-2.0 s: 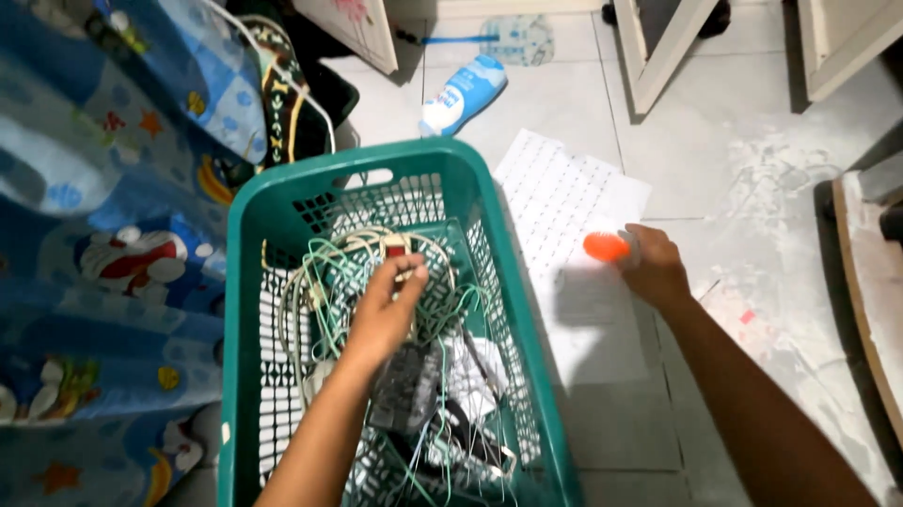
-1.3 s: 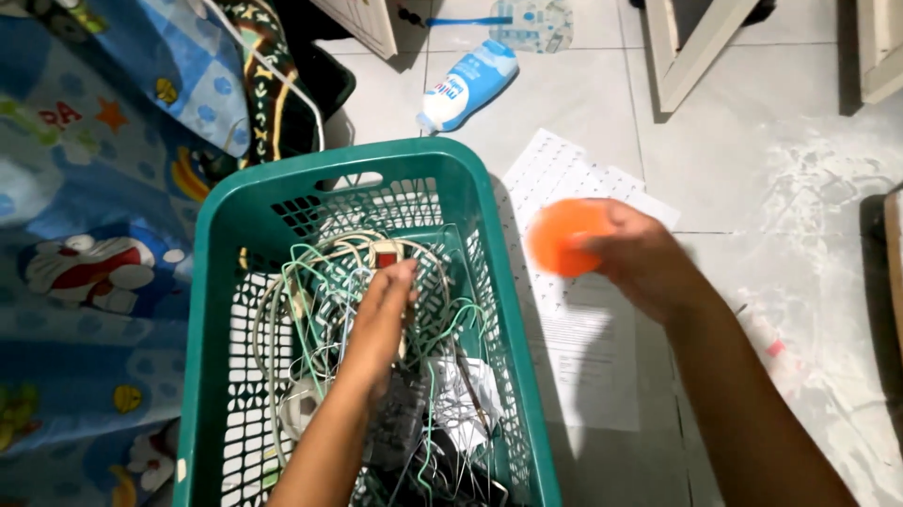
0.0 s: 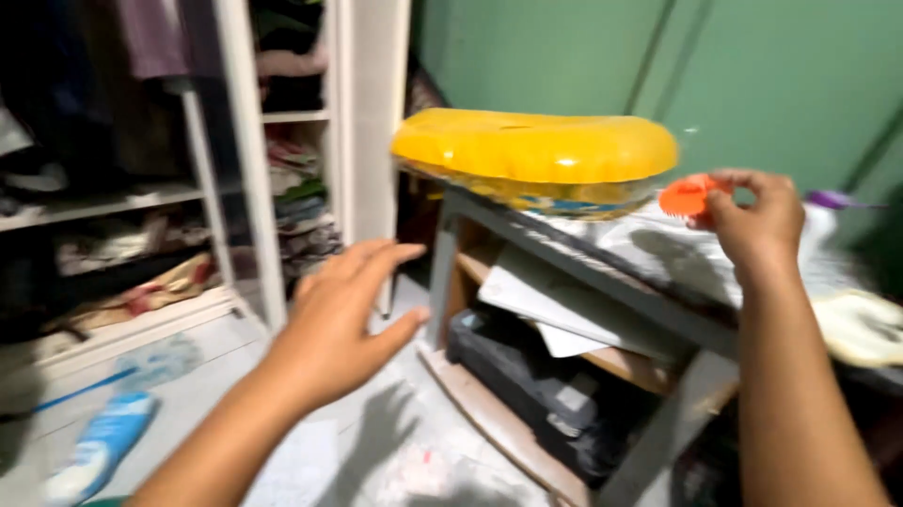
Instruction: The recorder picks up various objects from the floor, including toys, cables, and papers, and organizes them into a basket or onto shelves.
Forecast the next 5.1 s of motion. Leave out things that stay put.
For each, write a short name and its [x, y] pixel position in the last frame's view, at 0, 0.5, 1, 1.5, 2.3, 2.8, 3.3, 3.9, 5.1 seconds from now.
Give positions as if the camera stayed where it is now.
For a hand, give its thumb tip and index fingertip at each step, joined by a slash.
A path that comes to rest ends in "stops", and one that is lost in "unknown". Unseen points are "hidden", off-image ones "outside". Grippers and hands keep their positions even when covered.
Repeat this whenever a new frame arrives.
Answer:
orange plastic lid: [693, 196] outside hidden hidden hidden hidden hidden hidden hidden
green plastic basket: outside outside outside outside outside outside outside outside [329, 463]
white printed paper sheets: [299, 465] [299, 465] [299, 465] [299, 465] [299, 465] [323, 383] outside outside outside
clear plastic wrapper with red label: [425, 462] [425, 462] [425, 462] [425, 462] [425, 462] [425, 462] [425, 462] [420, 475] [318, 492]
left hand: [423, 313]/[419, 244] [811, 124]/[891, 5] [616, 211]/[657, 127] [321, 467]/[311, 415] outside outside outside outside outside
right hand: [710, 194]/[710, 183] outside outside [368, 431]/[370, 419] outside/[342, 462] [357, 378]/[378, 357] [227, 506]/[229, 488] [436, 504]/[440, 471] [401, 431]/[399, 386]

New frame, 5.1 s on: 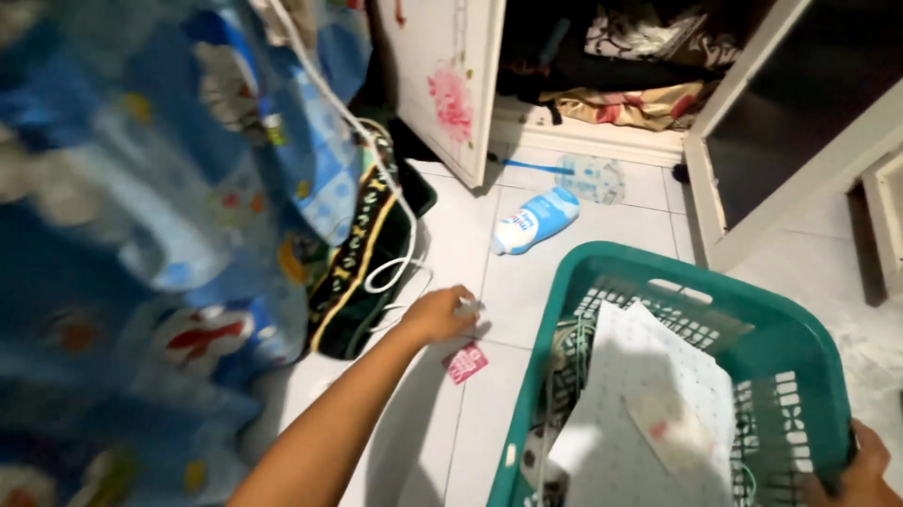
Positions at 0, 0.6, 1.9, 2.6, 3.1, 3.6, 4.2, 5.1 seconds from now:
green plastic basket: [677, 401] [654, 389] [681, 363] [660, 497] outside outside hidden hidden
blue and white baby powder bottle: [536, 221] [536, 221] [521, 228] [425, 257] [24, 379] hidden hidden hidden
left hand: [476, 319]/[470, 304] [520, 260]/[489, 230] [521, 303]/[549, 278] [438, 268]/[434, 230] [140, 416]/[97, 353] outside unknown
right hand: [795, 461]/[854, 420] [816, 494]/[883, 447] [814, 500]/[866, 452] [795, 501]/[861, 470] outside outside/[408, 487] unknown

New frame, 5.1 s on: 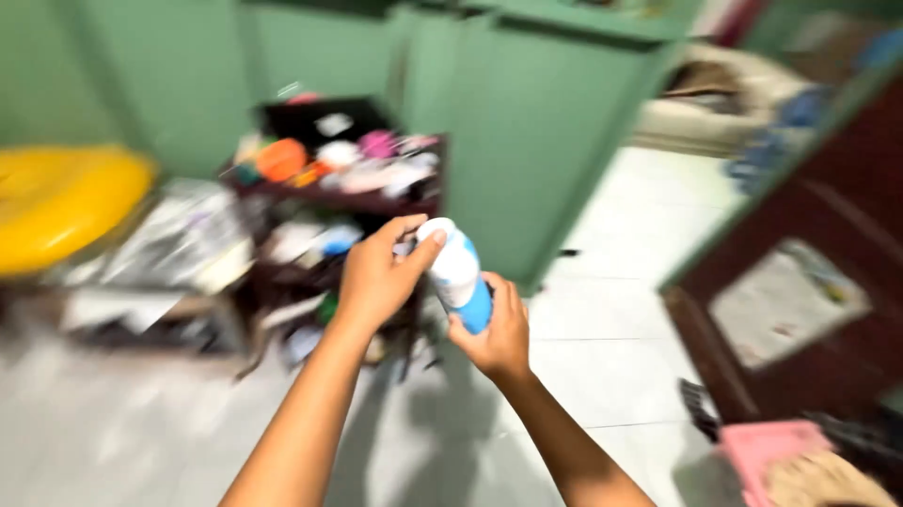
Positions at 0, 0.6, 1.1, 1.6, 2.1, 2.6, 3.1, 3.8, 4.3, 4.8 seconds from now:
blue and white baby powder bottle: [459, 277] [784, 106] outside outside outside outside hidden hidden hidden hidden
left hand: [440, 244]/[417, 229] [671, 81]/[667, 80] outside outside outside outside outside [752, 164]/[744, 164] [757, 122]/[751, 112] [647, 96]/[641, 97]
right hand: [450, 320]/[480, 276] [751, 141]/[799, 119] outside outside outside outside outside [801, 172]/[799, 172] [740, 112]/[720, 110] [676, 85]/[666, 91]

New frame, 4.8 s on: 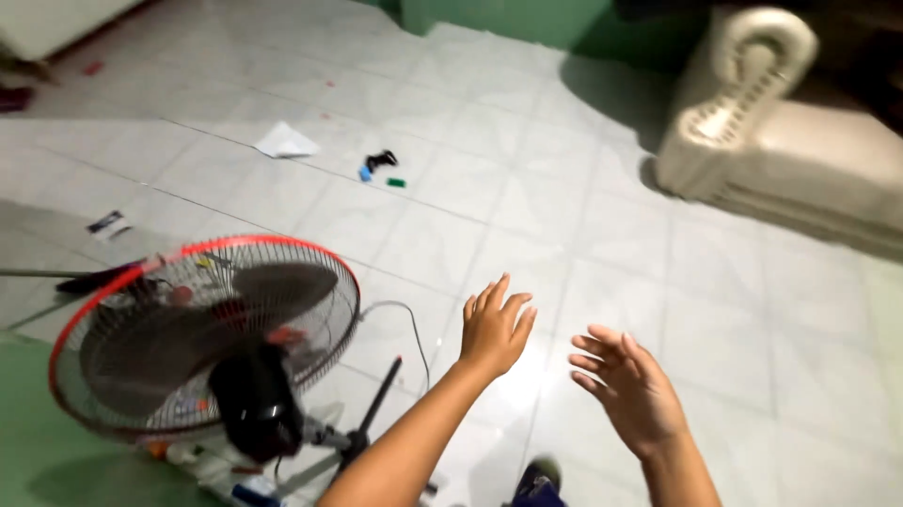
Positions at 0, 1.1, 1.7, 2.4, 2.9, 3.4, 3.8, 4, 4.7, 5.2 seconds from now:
green toy brick: [397, 182] [397, 182] [397, 182] [385, 172] [352, 176] [275, 173] [250, 205] [231, 222] [221, 249] [215, 268]
blue toy block: [365, 173] [365, 173] [365, 173] [365, 173] [344, 182] [258, 205] [256, 264] [256, 293] [258, 336] [261, 337]
red plastic ball: [179, 296] [179, 296] [179, 296] [179, 296] [179, 296] [179, 296] [179, 296] [179, 296] [179, 296] [200, 295]
left hand: [529, 309]/[526, 295] [360, 115]/[350, 114] [340, 145]/[330, 146] [357, 189]/[351, 194] [336, 177]/[332, 190] [254, 197]/[250, 211] [253, 259]/[248, 276] [255, 289]/[248, 305] [251, 326]/[257, 351] [254, 329]/[265, 344]
right hand: [625, 332]/[585, 328] [438, 66]/[434, 74] [389, 143]/[389, 142] [383, 179]/[384, 171] [343, 183]/[347, 182] [261, 186]/[258, 191] [236, 224]/[235, 225] [219, 242]/[212, 242] [228, 272]/[219, 274] [202, 293]/[200, 284]

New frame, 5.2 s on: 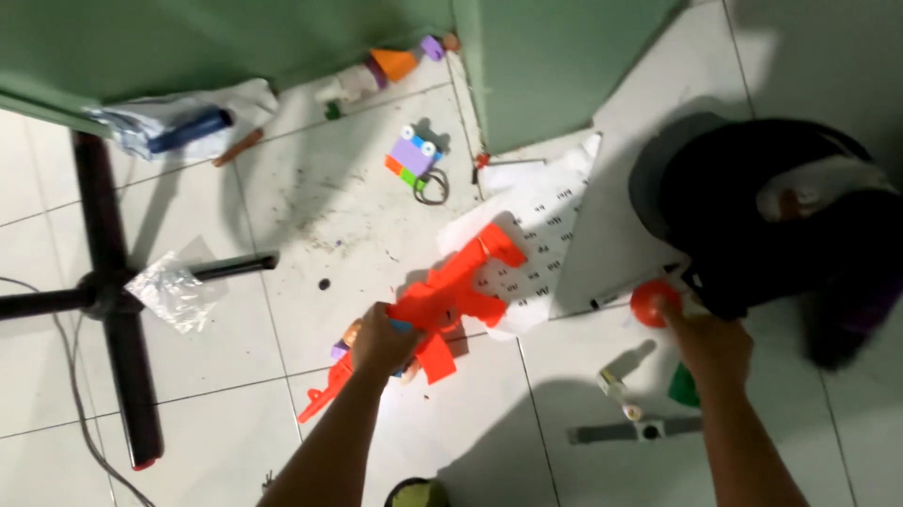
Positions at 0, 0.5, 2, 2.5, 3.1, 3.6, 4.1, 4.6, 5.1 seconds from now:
blue toy block: [401, 327] [389, 370] hidden hidden hidden hidden hidden hidden hidden
red plastic ball: [653, 303] [626, 316] hidden hidden hidden hidden hidden hidden hidden
orange toy gun: [423, 313] [433, 336] hidden hidden hidden hidden hidden hidden hidden
left hand: [428, 331]/[390, 315] [423, 368]/[399, 346] unknown
right hand: [658, 309]/[692, 320] [603, 337]/[647, 296] unknown

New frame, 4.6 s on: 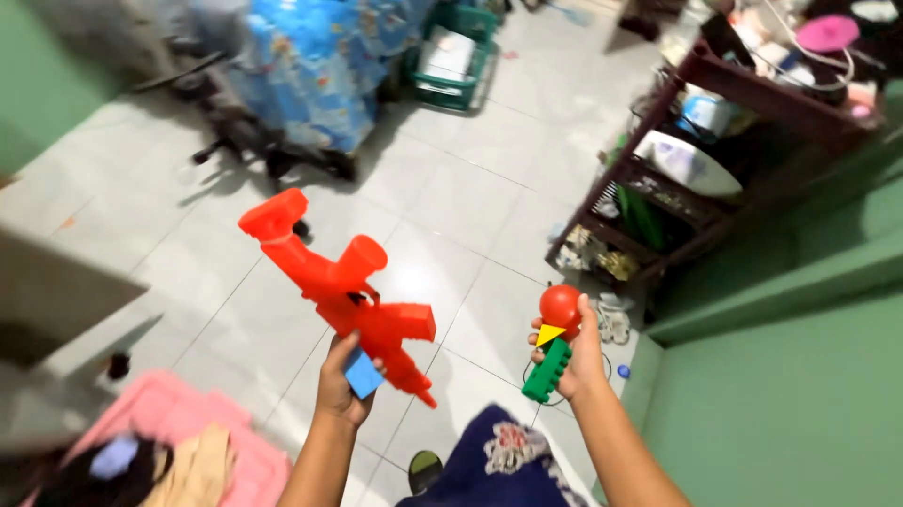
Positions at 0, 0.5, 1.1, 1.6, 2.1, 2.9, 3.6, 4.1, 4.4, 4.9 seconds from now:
green toy brick: [546, 370] [539, 191] [470, 43] [463, 25] [467, 6] hidden hidden hidden hidden hidden
blue toy block: [363, 373] [396, 108] outside outside outside outside hidden hidden hidden hidden
yellow toy block: [549, 334] [550, 202] [488, 72] [476, 56] [472, 29] [472, 29] [472, 29] hidden hidden hidden
red plastic ball: [562, 306] [561, 172] [494, 44] [483, 32] [476, 8] [476, 8] [476, 8] hidden hidden hidden
orange toy gun: [350, 299] [393, 101] outside outside [440, 16] [467, 33] [467, 33] hidden hidden hidden
left hand: [354, 337]/[359, 326] [394, 111]/[395, 117] outside outside [439, 10]/[431, 20] outside/[433, 2] outside [538, 136]/[543, 145] [614, 257]/[617, 271] outside
right hand: [587, 298]/[544, 311] [575, 119]/[546, 139] outside/[486, 7] outside [492, 29]/[497, 45] outside outside [450, 124]/[458, 148] [462, 289]/[470, 310] outside

